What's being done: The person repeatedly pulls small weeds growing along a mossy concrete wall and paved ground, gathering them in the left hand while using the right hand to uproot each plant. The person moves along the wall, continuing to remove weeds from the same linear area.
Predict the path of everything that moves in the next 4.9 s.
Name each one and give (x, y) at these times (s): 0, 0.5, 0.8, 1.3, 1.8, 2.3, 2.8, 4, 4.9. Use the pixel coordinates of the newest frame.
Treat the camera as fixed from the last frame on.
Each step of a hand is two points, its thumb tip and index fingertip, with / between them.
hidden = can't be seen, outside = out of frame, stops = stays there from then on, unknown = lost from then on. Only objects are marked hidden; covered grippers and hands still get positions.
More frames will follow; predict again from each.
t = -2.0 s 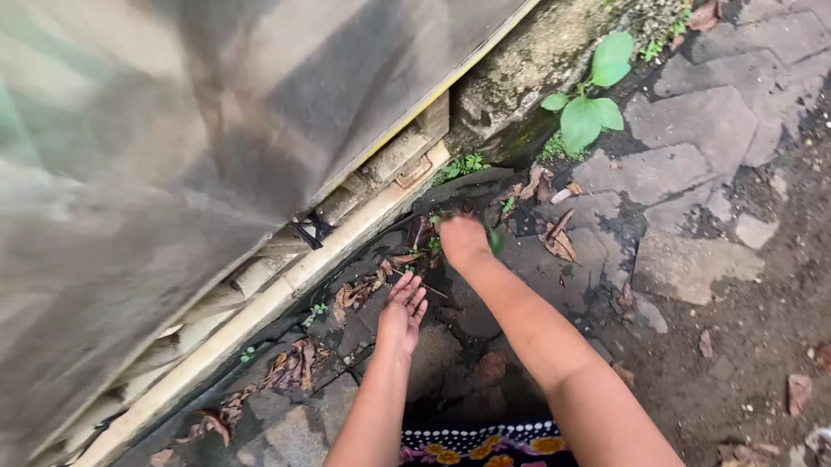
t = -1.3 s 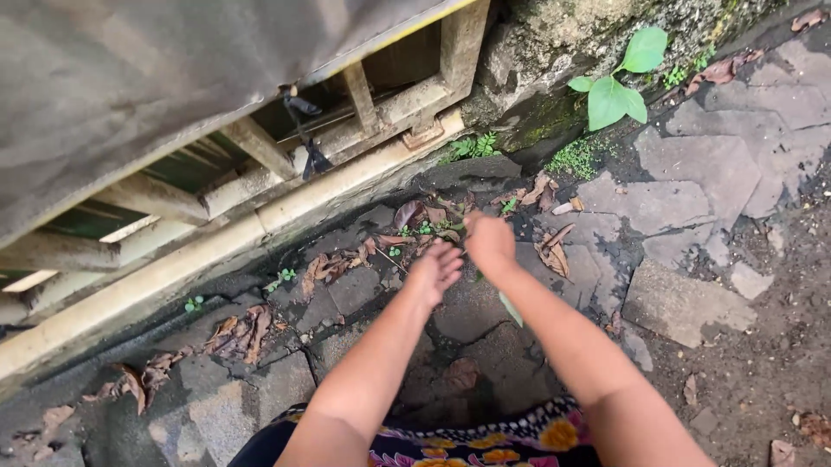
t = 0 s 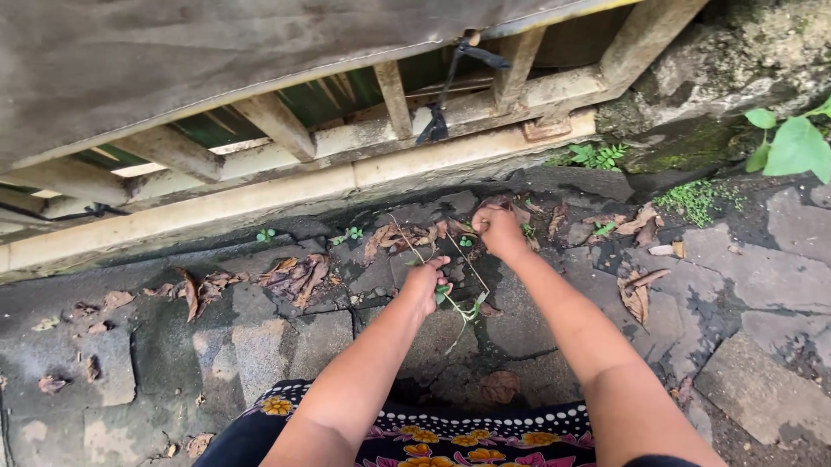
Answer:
bunch of long-stemmed weeds: (448, 298) (441, 299) (445, 296) (458, 297) (485, 287) (497, 269) (494, 276) stops
left hand: (441, 258)/(447, 261) (434, 258)/(434, 260) (439, 256)/(440, 257) (451, 254)/(455, 255) (482, 246)/(489, 248) (496, 227)/(504, 226) (496, 234)/(504, 235) stops
right hand: (474, 226)/(475, 227) (484, 222)/(482, 222) (469, 245)/(464, 243) (511, 233)/(498, 235) (535, 202)/(539, 200) (578, 188)/(572, 170) (581, 167)/(584, 159) (600, 166)/(616, 173) (557, 163)/(568, 156)

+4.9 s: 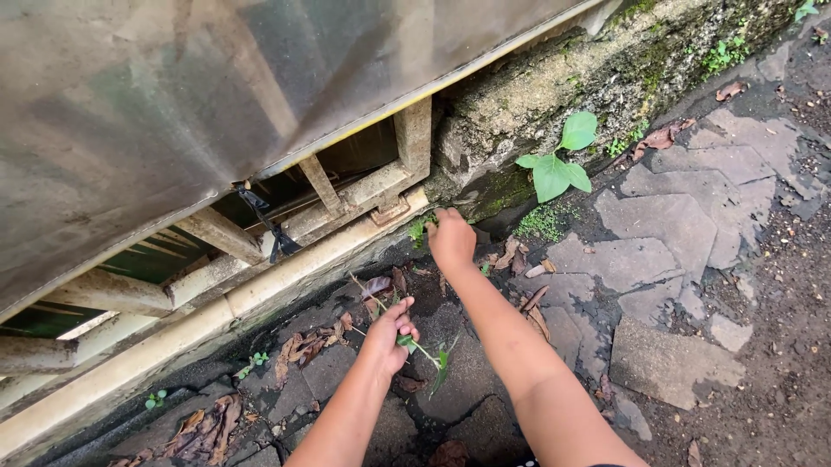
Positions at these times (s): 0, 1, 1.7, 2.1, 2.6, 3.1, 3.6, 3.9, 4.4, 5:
bunch of long-stemmed weeds: (410, 342) (406, 338) (406, 338) (406, 336) (400, 341) (399, 338) (401, 335) (401, 331) (431, 317) (462, 292)
large broad-leaved weed: (558, 158) (558, 158) (536, 148) (434, 210) (433, 212) (547, 194) (556, 194) (569, 195) (486, 220) (458, 257)
left hand: (402, 302)/(410, 299) (397, 298)/(408, 295) (398, 298)/(406, 293) (400, 298)/(407, 294) (394, 298)/(401, 296) (394, 297)/(403, 295) (397, 292)/(410, 292) (400, 290)/(408, 289) (425, 273)/(434, 274) (449, 269)/(455, 266)
right hand: (430, 224)/(437, 216) (456, 211)/(449, 203) (523, 173)/(542, 160) (430, 231)/(438, 223) (430, 225)/(434, 228) (513, 188)/(531, 188) (530, 181)/(538, 176) (543, 174)/(551, 172) (477, 242)/(470, 241) (486, 266)/(480, 256)

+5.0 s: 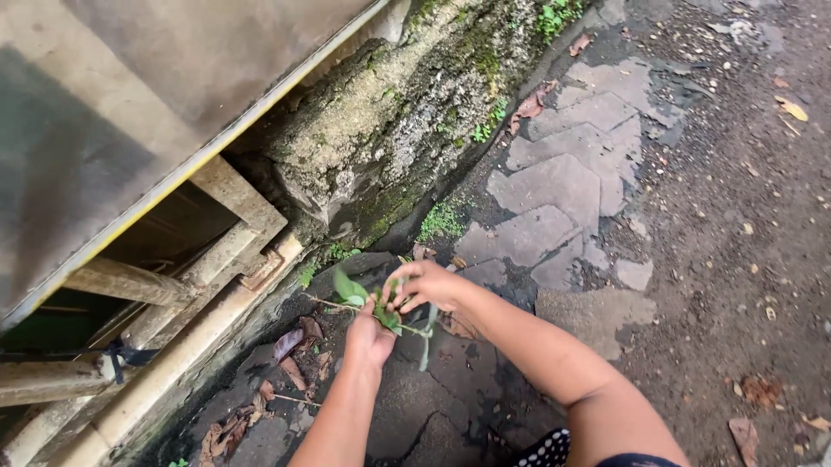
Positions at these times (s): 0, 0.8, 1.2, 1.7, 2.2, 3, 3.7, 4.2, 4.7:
bunch of long-stemmed weeds: (387, 319) (398, 314) (400, 315) (396, 316) (399, 317) (400, 304) (407, 265) (514, 272) (528, 139)
large broad-leaved weed: (361, 293) (374, 287) (376, 285) (371, 285) (374, 287) (378, 273) hidden hidden hidden
tiny-leaved weed clump: (441, 221) (449, 210) (448, 210) (450, 209) (448, 212) (412, 241) hidden hidden hidden
left hand: (366, 300)/(372, 295) (387, 302)/(395, 294) (387, 302)/(397, 293) (384, 303)/(393, 293) (389, 305)/(397, 295) (371, 279)/(402, 280) (414, 279)/(426, 284) (484, 283)/(498, 283) (517, 171)/(535, 166)
right hand: (399, 288)/(391, 278) (460, 209)/(460, 212) (465, 215)/(459, 210) (472, 191)/(462, 187) (454, 219)/(452, 221) (419, 250)/(420, 249) (447, 336)/(433, 272) (709, 351)/(662, 252) (605, 156)/(559, 134)

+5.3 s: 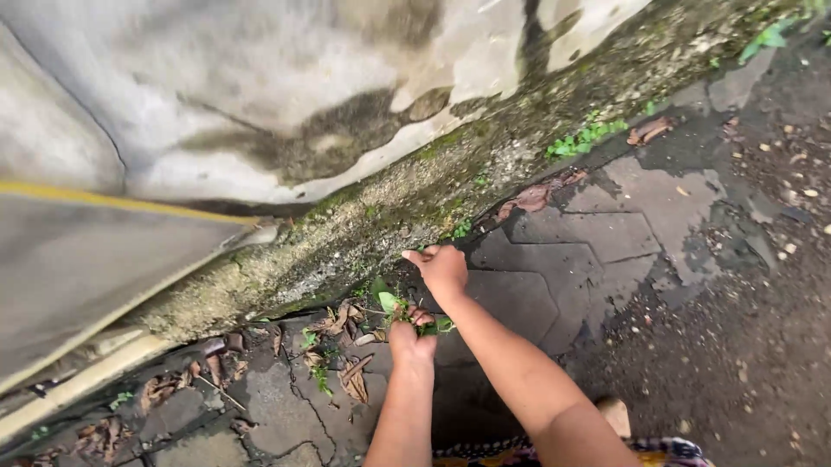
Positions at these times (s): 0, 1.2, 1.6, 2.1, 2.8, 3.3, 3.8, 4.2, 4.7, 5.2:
bunch of long-stemmed weeds: (405, 313) (420, 288) (418, 286) (421, 284) (448, 279) (456, 273) stops
small round-leaved weed sprigs: (584, 137) (584, 137) (584, 137) (584, 137) (514, 164) (523, 175) (528, 184) (550, 189) (585, 181) (577, 183)
left hand: (397, 308)/(404, 308) (408, 282)/(420, 284) (408, 282)/(420, 283) (411, 279)/(422, 282) (438, 267)/(446, 276) (443, 260)/(451, 270) stops
right hand: (410, 255)/(420, 262) (459, 243)/(457, 239) (457, 240)/(455, 236) (457, 235)/(454, 234) (489, 178)/(510, 161) (514, 180)/(520, 169) (516, 186)/(518, 178) (541, 189)/(545, 180) (582, 177)/(584, 171) (571, 181)/(574, 177)

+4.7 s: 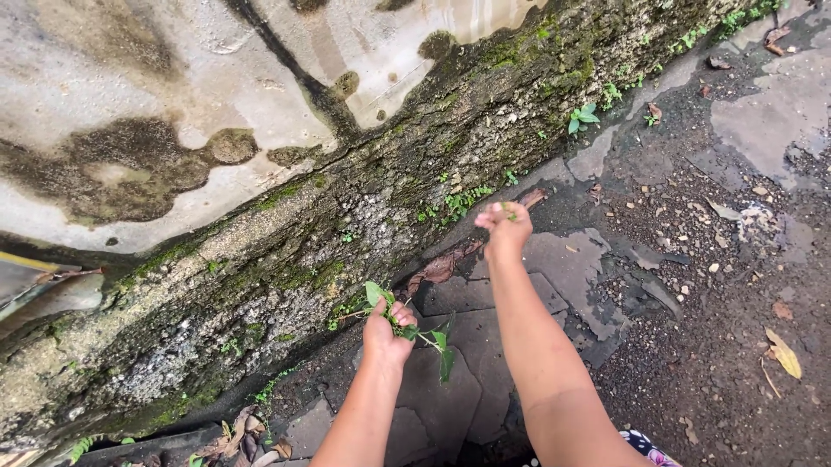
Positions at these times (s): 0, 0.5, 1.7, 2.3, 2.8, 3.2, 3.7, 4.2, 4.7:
small round-leaved weed sprigs: (506, 214) (501, 217) (455, 229) (464, 223) (482, 204) (475, 212) (483, 209) (516, 191) (510, 183)
left hand: (378, 300)/(386, 307) (380, 300)/(387, 310) (381, 304)/(387, 309) (379, 307)/(386, 306) (380, 309)/(383, 309) (382, 307)/(386, 309) (385, 308)/(387, 308) (382, 309)/(385, 312) (403, 297)/(405, 297)
right hand: (499, 206)/(500, 201) (491, 212)/(493, 209) (439, 229)/(446, 220) (451, 219)/(456, 213) (474, 202)/(476, 193) (460, 218)/(467, 202) (473, 209)/(474, 198) (506, 196)/(514, 186) (494, 189)/(499, 178)

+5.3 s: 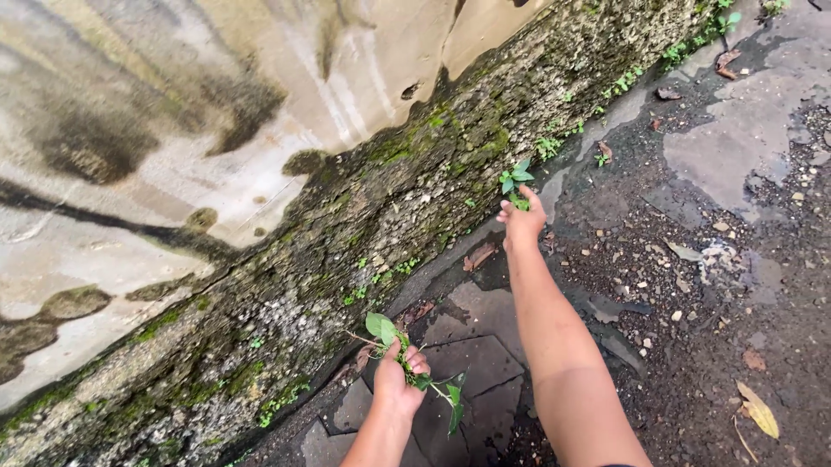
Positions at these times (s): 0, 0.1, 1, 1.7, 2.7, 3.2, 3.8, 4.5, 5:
bunch of long-stemmed weeds: (404, 354) (407, 349) (420, 327) (421, 326) (454, 327) (552, 358) (679, 262) (548, 234) (492, 234)
small round-leaved weed sprigs: (519, 202) (516, 195) (522, 188) (509, 182) hidden hidden hidden hidden hidden
left hand: (395, 340)/(401, 346) (397, 334)/(403, 332) (411, 311)/(418, 307) (412, 312)/(417, 309) (423, 283)/(467, 304) (552, 345)/(611, 362) (707, 276)/(744, 279) (556, 233)/(553, 222) (499, 229)/(502, 221)
right hand: (507, 204)/(522, 185) (504, 198)/(527, 176) (515, 187)/(514, 181) (492, 178)/(497, 170) (471, 331)/(482, 312) (572, 416)/(579, 375) (794, 366)/(722, 229) (630, 152)/(614, 138) (506, 178)/(509, 157)

